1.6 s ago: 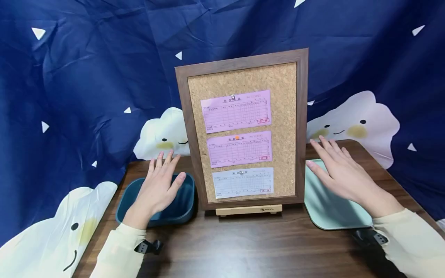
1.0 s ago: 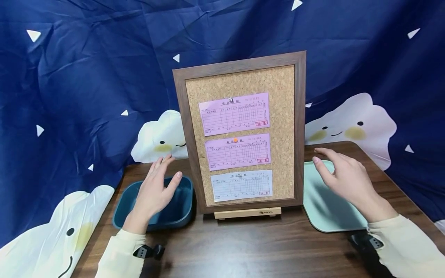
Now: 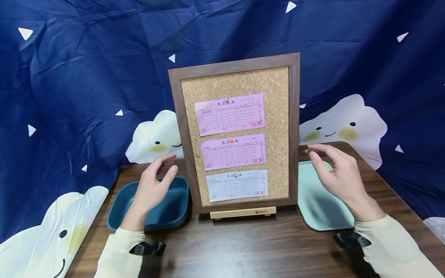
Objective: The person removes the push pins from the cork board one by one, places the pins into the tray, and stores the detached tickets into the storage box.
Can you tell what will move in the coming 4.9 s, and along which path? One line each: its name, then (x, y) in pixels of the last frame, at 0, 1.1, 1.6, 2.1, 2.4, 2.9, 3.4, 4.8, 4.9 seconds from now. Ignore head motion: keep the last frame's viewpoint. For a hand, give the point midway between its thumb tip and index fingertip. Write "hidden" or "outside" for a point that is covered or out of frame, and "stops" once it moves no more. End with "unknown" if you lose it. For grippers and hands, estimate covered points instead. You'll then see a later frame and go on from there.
left hand: (181, 161) (189, 155) (190, 148) (193, 141) (193, 137) (193, 131) (197, 124) (206, 113) (206, 113)
right hand: (316, 151) (306, 139) (296, 135) (284, 131) (282, 128) (278, 125) (270, 121) (244, 109) (242, 108)

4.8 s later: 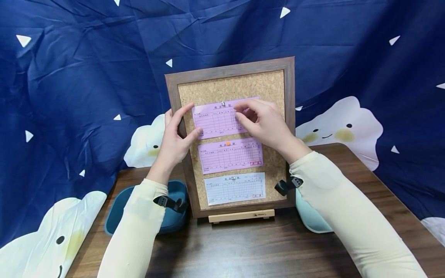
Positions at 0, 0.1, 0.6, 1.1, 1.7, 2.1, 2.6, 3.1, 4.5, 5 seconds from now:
right hand: (240, 112) (239, 111) (234, 107) (232, 105) stops

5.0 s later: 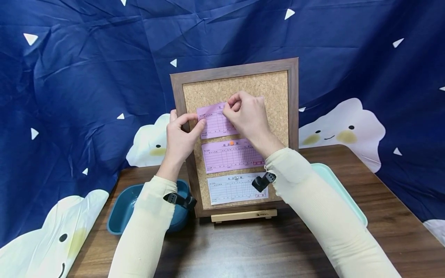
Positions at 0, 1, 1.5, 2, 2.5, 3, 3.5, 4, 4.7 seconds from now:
pink paper ticket: (231, 117) (231, 118) (231, 118) (230, 118) (228, 118) (226, 119) (223, 119) (218, 117) (209, 122)
silver push pin: (227, 103) (228, 105) (230, 105) (232, 105) (236, 104) (244, 102) (250, 103) (253, 105) (260, 107)
left hand: (208, 120) (208, 120) (209, 120) (209, 120) (207, 120) (204, 121) (202, 121) (196, 121) (186, 118)
right hand: (234, 105) (235, 107) (236, 107) (238, 107) (243, 105) (250, 103) (256, 104) (258, 106) (265, 107)

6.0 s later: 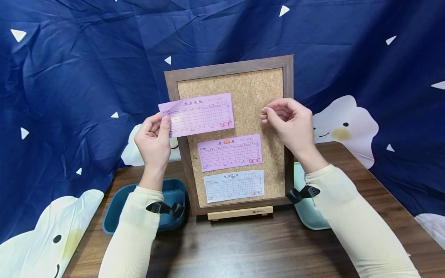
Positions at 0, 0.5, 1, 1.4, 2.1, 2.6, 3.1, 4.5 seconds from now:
pink paper ticket: (197, 116) (196, 117) (194, 119) (192, 120) (184, 124) (184, 125) (182, 128) (173, 133)
silver push pin: (266, 109) (269, 110) (275, 110) (278, 112) (283, 116) (287, 118) (291, 120) (299, 126)
left hand: (173, 116) (171, 117) (171, 119) (168, 121) (162, 124) (161, 125) (160, 129) (150, 134)
right hand: (272, 109) (275, 110) (281, 111) (284, 113) (289, 116) (293, 118) (297, 121) (306, 127)

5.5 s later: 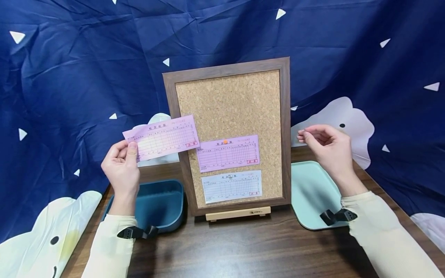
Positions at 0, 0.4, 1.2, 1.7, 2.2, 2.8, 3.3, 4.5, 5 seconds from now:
pink paper ticket: (162, 138) (159, 140) (153, 145) (150, 150) (145, 153) (142, 157) (140, 162) (142, 175) (142, 179)
silver push pin: (302, 132) (307, 134) (314, 141) (318, 145) (319, 146) (320, 151) (320, 154) (320, 167) (320, 169)
left hand: (140, 140) (136, 143) (130, 148) (127, 152) (123, 156) (120, 160) (119, 165) (122, 177) (121, 181)
right hand: (309, 133) (312, 134) (320, 141) (323, 146) (324, 147) (325, 151) (324, 155) (325, 167) (325, 170)

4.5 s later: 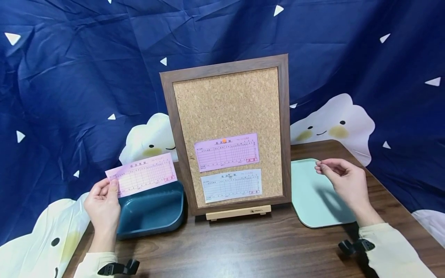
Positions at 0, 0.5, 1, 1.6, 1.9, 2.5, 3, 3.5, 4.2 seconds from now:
pink paper ticket: (142, 175) (142, 180) (141, 185) (140, 190) (140, 192) (141, 196) (142, 198) (144, 201) (145, 205)
silver push pin: (320, 164) (320, 167) (320, 172) (317, 181) (316, 183) (315, 185) stops
left hand: (121, 178) (120, 182) (119, 187) (119, 192) (120, 195) (121, 197) (122, 197) (124, 200) (127, 203)
right hand: (325, 165) (326, 168) (327, 172) (323, 181) (321, 183) (321, 185) stops

